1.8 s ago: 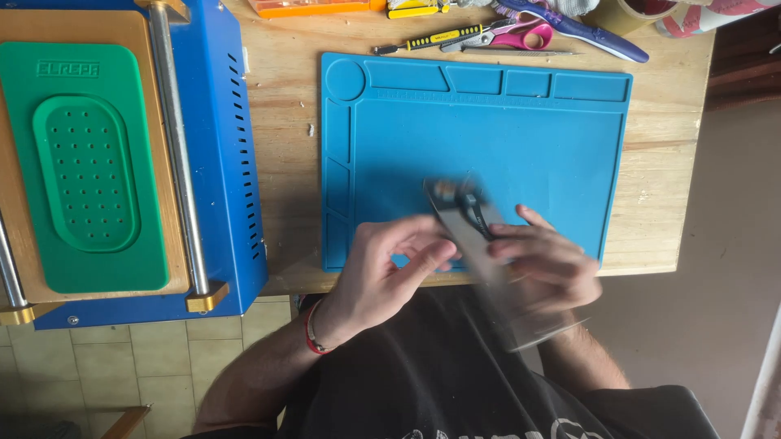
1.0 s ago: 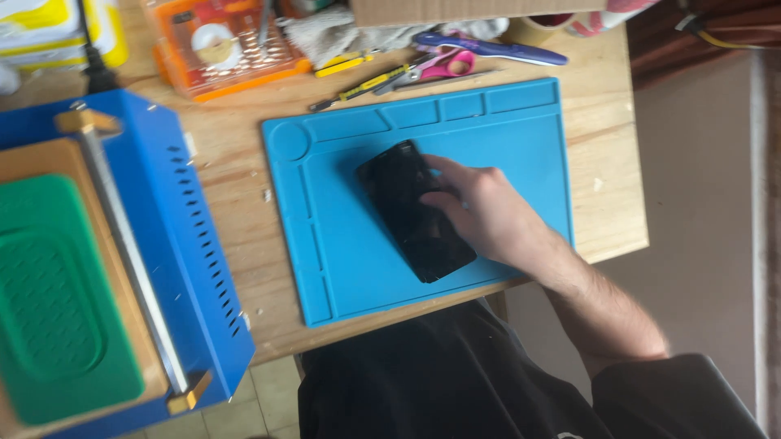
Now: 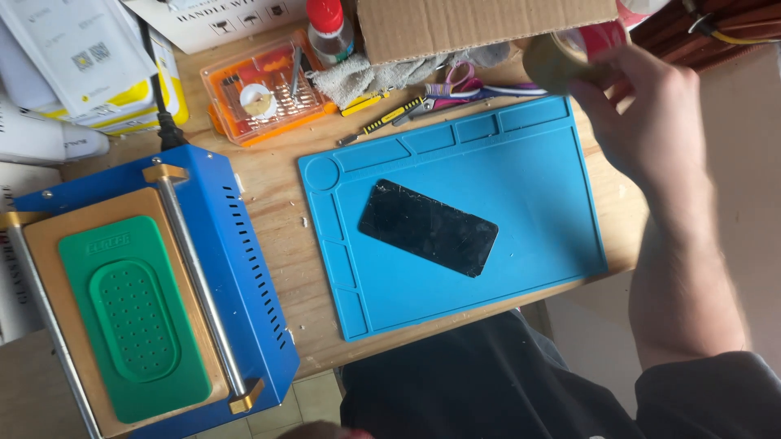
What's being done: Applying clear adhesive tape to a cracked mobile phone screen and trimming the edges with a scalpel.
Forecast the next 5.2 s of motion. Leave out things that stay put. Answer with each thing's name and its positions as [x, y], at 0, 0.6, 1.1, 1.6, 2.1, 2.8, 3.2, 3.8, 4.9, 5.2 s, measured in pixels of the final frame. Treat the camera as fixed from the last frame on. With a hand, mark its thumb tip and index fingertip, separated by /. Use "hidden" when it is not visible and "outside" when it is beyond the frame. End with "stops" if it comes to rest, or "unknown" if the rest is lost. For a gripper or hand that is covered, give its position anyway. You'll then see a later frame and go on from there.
cracked black phone screen: [427, 227] [427, 227] [427, 227] [438, 238] [444, 238] [427, 239] stops
roll of tan tape with red core: [567, 59] [475, 274] [469, 274] [581, 205] [595, 195] [503, 251] [496, 257] [492, 265] [545, 282] [606, 233]
right hand: [578, 90]/[590, 84] [503, 319]/[508, 284] [485, 317]/[499, 290] [590, 255]/[608, 235] [608, 244]/[625, 227] [526, 298]/[536, 274] [507, 301]/[525, 278] [484, 304]/[524, 304] [537, 323]/[585, 313] [587, 254]/[647, 262]

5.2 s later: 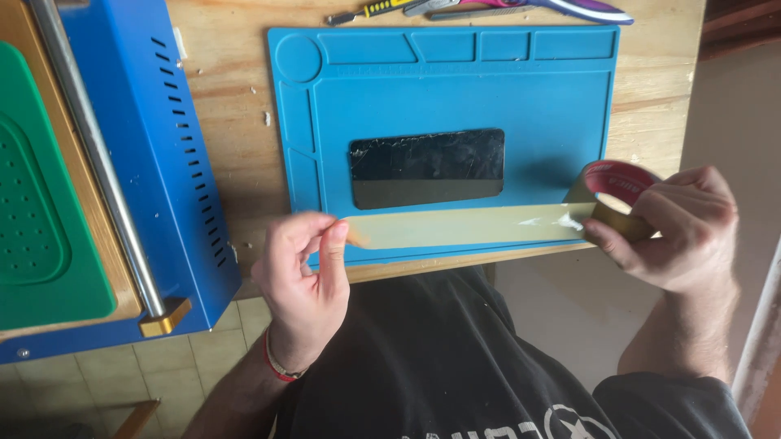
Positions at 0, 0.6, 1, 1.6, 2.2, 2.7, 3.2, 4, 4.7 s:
roll of tan tape with red core: [616, 201] [663, 186] [650, 181] [650, 177] [625, 171] [605, 169] [600, 166] [599, 169] [589, 173]
left hand: [342, 229]/[318, 217] [335, 232]/[339, 236] [322, 201]/[327, 206] [332, 203]/[341, 201] [340, 197]/[336, 198] [331, 195]/[327, 204] [332, 196]/[327, 203] [335, 195]/[330, 203] [342, 196]/[323, 201]
right hand: [587, 221]/[644, 239] [639, 224]/[701, 225] [630, 209]/[693, 211] [624, 197]/[688, 205] [589, 174]/[618, 177] [572, 161]/[634, 194] [566, 166]/[603, 181] [562, 168]/[597, 179] [560, 156]/[613, 189]

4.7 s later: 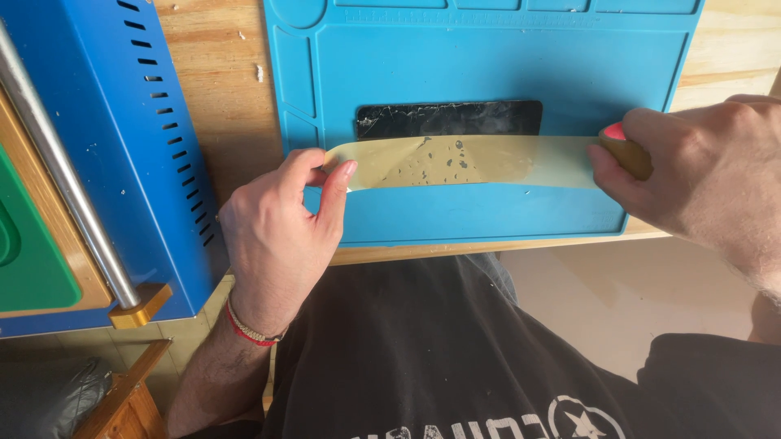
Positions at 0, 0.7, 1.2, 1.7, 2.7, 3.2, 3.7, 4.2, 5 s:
roll of tan tape with red core: [641, 152] [637, 153] [637, 160] [656, 158] stops
left hand: [349, 163]/[327, 167] [347, 170]/[301, 174] [388, 211]/[352, 207] [452, 252]/[440, 165] [517, 251]/[496, 154] [457, 265]/[408, 152] [462, 240]/[453, 161] [447, 276]/[404, 161] [436, 244]/[419, 143]
right hand: [609, 129]/[669, 174] [607, 132]/[667, 177] [592, 148]/[642, 107] [656, 124]/[672, 147] [543, 307]/[602, 202] [424, 267]/[464, 149] [422, 291]/[428, 158] [411, 270]/[467, 141] [402, 281]/[439, 152]

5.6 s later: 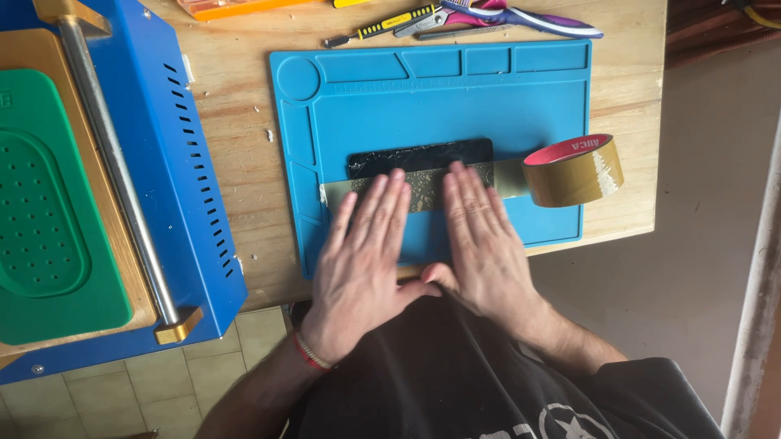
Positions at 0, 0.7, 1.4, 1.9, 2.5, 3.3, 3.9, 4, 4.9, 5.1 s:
roll of tan tape with red core: [572, 169] [572, 169] [572, 169] [572, 169] [572, 169] [572, 169] [572, 169] [572, 169] [606, 167] [618, 179]
metal scalpel: [461, 32] [461, 32] [461, 32] [461, 32] [492, 56] [544, 96] [519, 142] [521, 125] [537, 90] [537, 90]
left hand: [451, 285]/[407, 183] [430, 294]/[378, 196] [539, 279]/[545, 183] [541, 279]/[544, 188] [544, 277]/[543, 186] [541, 263]/[559, 191] [547, 271]/[558, 192] [548, 272]/[559, 193] [571, 255]/[577, 182] [560, 255]/[540, 214]
right hand: [422, 280]/[447, 178] [434, 286]/[456, 192] [521, 50]/[521, 41] [460, 27]/[470, 15] [487, 57]/[492, 35] [543, 67]/[544, 108] [514, 148]/[527, 168] [517, 128]/[534, 150] [618, 207]/[602, 164] [652, 227]/[643, 198]

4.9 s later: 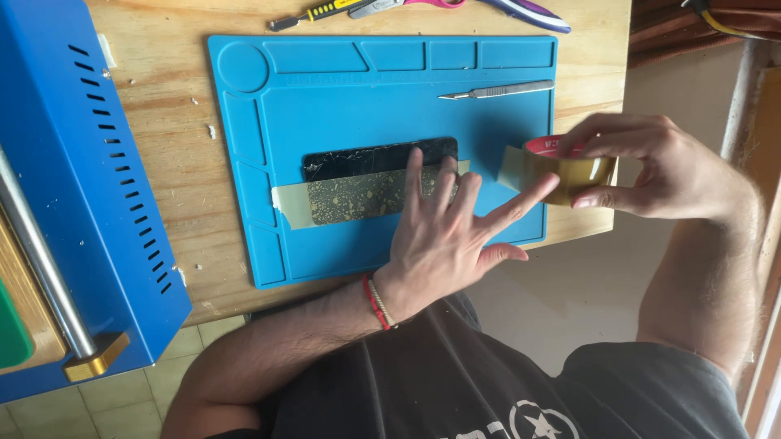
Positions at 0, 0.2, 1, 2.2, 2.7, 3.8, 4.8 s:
roll of tan tape with red core: [569, 169] [579, 183] [489, 216] [474, 202] [476, 206] [464, 260] [563, 157]
left hand: [534, 257]/[541, 185] [522, 260]/[503, 218] [454, 237]/[443, 209] [461, 228]/[439, 167] [425, 201]/[426, 203] [412, 271]/[407, 273] [307, 213]/[229, 166]
right hand: [580, 209]/[565, 165] [612, 230]/[603, 201] [480, 229]/[487, 242] [479, 220]/[479, 244] [473, 225]/[469, 242] [451, 310]/[481, 288] [528, 219]/[578, 186]

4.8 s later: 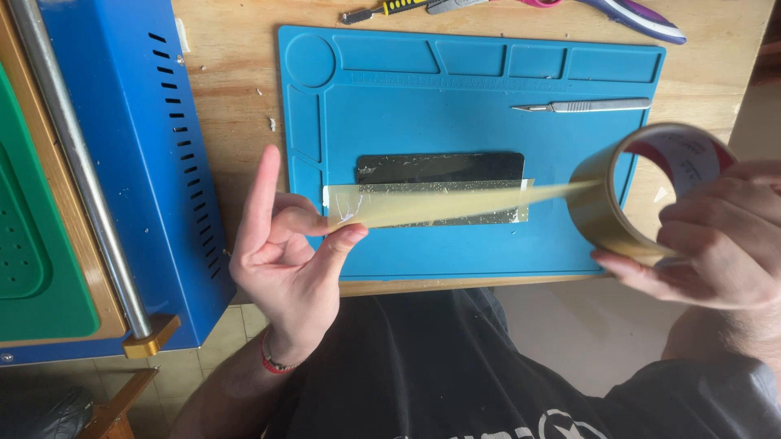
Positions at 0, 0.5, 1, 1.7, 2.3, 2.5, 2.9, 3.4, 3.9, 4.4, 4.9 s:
roll of tan tape with red core: [653, 195] [666, 213] [628, 185] [594, 180] [587, 181] [584, 182] [578, 184] [558, 185] [571, 181] [598, 199] [598, 199]
left hand: [361, 224]/[291, 168] [351, 197]/[341, 206] [344, 176]/[336, 188] [333, 174]/[328, 183] [332, 174]/[329, 185] [334, 176]/[331, 186] [335, 176]/[333, 186] [352, 181]/[324, 197] [367, 192]/[310, 175] [452, 220]/[448, 165] [453, 265]/[354, 154]
right hand: [594, 254]/[663, 228] [637, 268]/[720, 252] [578, 209]/[609, 170] [552, 194]/[609, 171] [548, 193]/[615, 176] [546, 192]/[610, 180] [552, 200]/[613, 188] [543, 200]/[615, 194] [520, 220]/[607, 179] [386, 297]/[397, 165] [443, 263]/[486, 174]

